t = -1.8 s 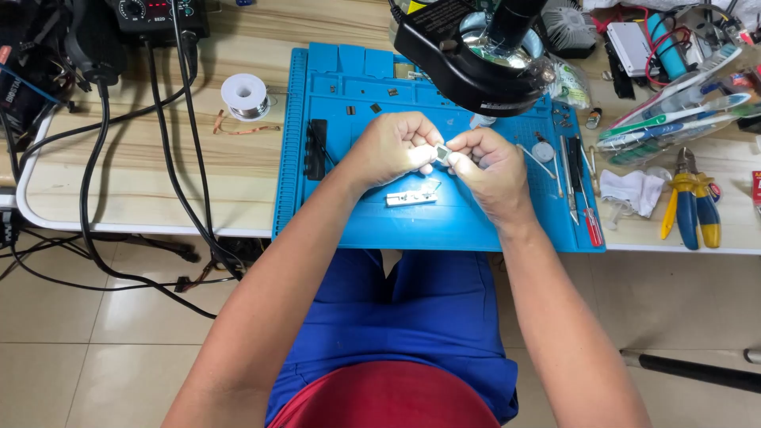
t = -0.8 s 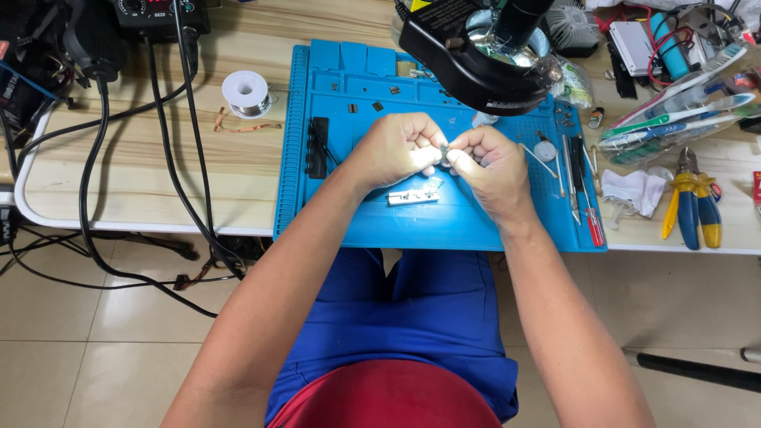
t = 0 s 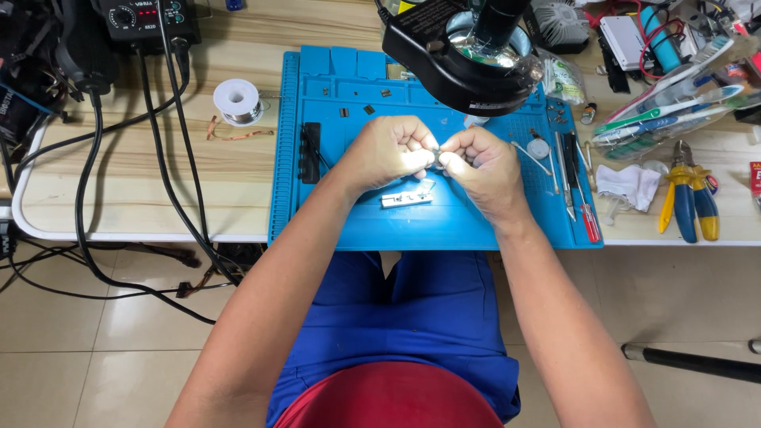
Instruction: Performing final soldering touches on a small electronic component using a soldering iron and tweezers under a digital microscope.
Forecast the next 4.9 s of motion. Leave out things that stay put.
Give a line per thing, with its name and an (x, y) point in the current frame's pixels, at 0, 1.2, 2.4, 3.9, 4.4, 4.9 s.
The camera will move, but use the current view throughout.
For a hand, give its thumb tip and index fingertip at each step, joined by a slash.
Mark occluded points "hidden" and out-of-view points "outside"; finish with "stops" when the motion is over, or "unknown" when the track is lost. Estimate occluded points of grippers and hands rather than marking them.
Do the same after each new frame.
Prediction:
small square metal stencil: (436, 158) (435, 156) (437, 156) (436, 155) (425, 134) (425, 136)
left hand: (428, 157)/(435, 149) (425, 153)/(438, 146) (426, 155)/(433, 148) (424, 154)/(431, 146) (413, 135)/(417, 124) (413, 139)/(418, 128)
right hand: (443, 155)/(441, 148) (442, 154)/(443, 147) (449, 152)/(445, 147) (449, 153)/(444, 144) (413, 204)/(418, 189) (432, 185)/(427, 172)

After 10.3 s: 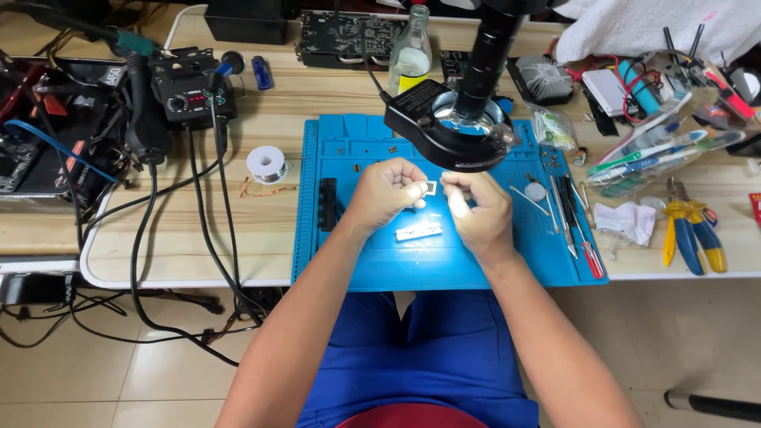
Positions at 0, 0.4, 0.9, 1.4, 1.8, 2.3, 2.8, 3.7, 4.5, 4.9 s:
small square metal stencil: (429, 188) (426, 188) (422, 191) (422, 215) (422, 226) (424, 228) (425, 227) (434, 224) (427, 226) (424, 226)
left hand: (422, 190)/(425, 181) (421, 191)/(424, 181) (417, 195)/(421, 190) (409, 223)/(410, 212) (414, 239)/(407, 230) (412, 237)/(404, 233) (422, 232)/(416, 222) (421, 228)/(422, 232) (421, 230)/(421, 236) (414, 236)/(420, 221)
right hand: (450, 184)/(445, 176) (430, 193)/(429, 186) (427, 191)/(427, 191) (431, 219)/(435, 217) (424, 229)/(429, 230) (423, 227)/(423, 229) (425, 225)/(424, 224) (449, 228)/(450, 225) (436, 227)/(439, 226) (436, 227)/(440, 226)

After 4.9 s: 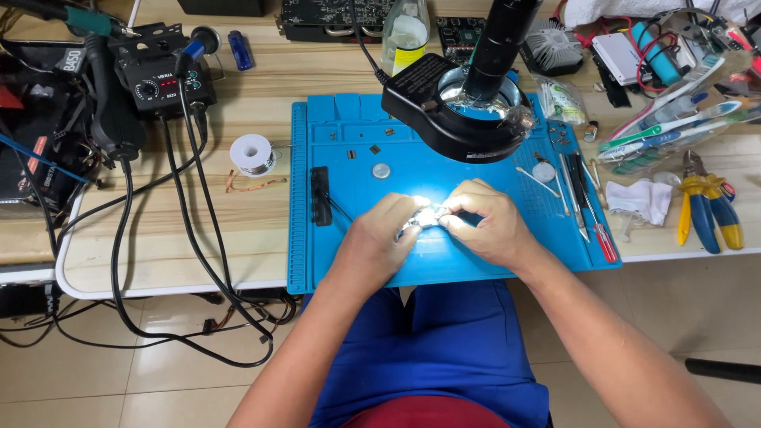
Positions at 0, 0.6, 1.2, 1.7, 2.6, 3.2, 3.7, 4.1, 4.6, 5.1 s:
left hand: (418, 228)/(425, 212) (422, 232)/(425, 203) (418, 236)/(427, 211) (416, 211)/(416, 207) (398, 214)/(397, 205) (396, 220)/(394, 212) (402, 223)/(399, 210) (412, 228)/(411, 180) (418, 239)/(423, 197) (434, 227)/(425, 208)

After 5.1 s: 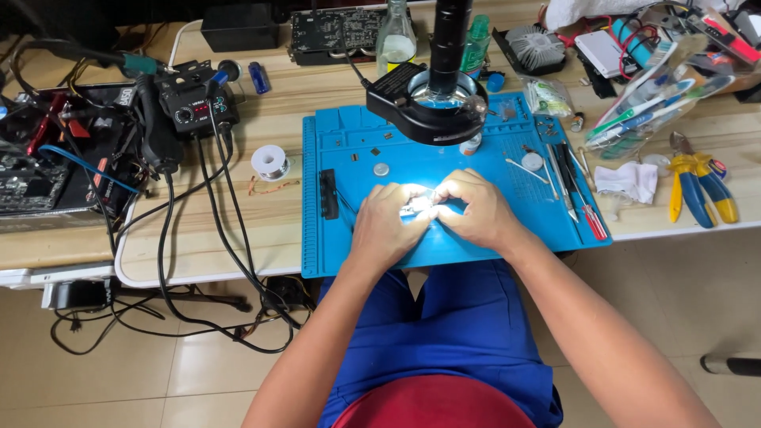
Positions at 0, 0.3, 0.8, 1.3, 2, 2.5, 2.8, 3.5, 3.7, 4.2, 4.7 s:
left hand: (430, 214)/(421, 198) (426, 211)/(424, 200) (422, 210)/(424, 202) (413, 195)/(426, 191) (425, 202)/(430, 199) (424, 203)/(428, 200) (424, 205)/(428, 205) (425, 206)/(426, 205) (427, 206)/(428, 206) (424, 206)/(428, 205) (420, 200)/(418, 201)
right hand: (437, 207)/(440, 203) (437, 204)/(439, 205) (435, 201)/(438, 205) (434, 202)/(440, 205) (443, 205)/(440, 201) (439, 187)/(431, 195) (444, 181)/(445, 194) (437, 192)/(459, 200) (437, 191)/(454, 196) (449, 192)/(451, 196) (485, 195)/(495, 206)

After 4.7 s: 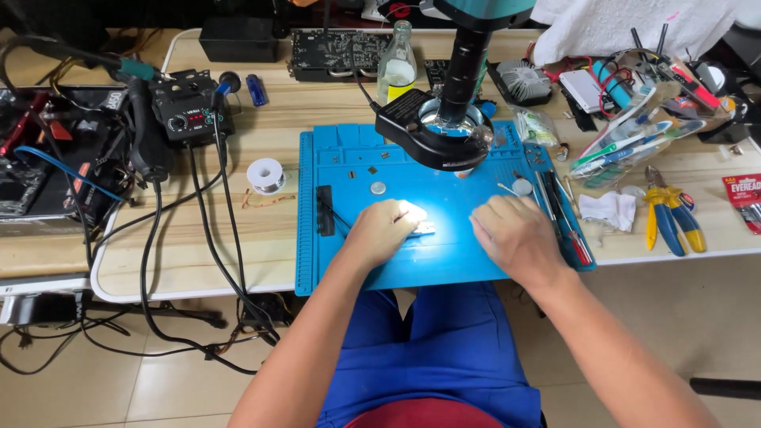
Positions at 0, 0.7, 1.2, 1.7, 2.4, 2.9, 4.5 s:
left hand: (416, 221)/(414, 221) (407, 240)/(415, 226) (411, 246)/(421, 228) (418, 233)/(411, 232) (418, 229)/(410, 233) (417, 242)/(413, 230) (403, 240)/(405, 214)
right hand: (479, 218)/(489, 229) (424, 235)/(430, 230) (427, 231)/(434, 230) (427, 232)/(435, 230) (428, 231)/(432, 228) (427, 236)/(430, 223) (644, 378)/(635, 348)

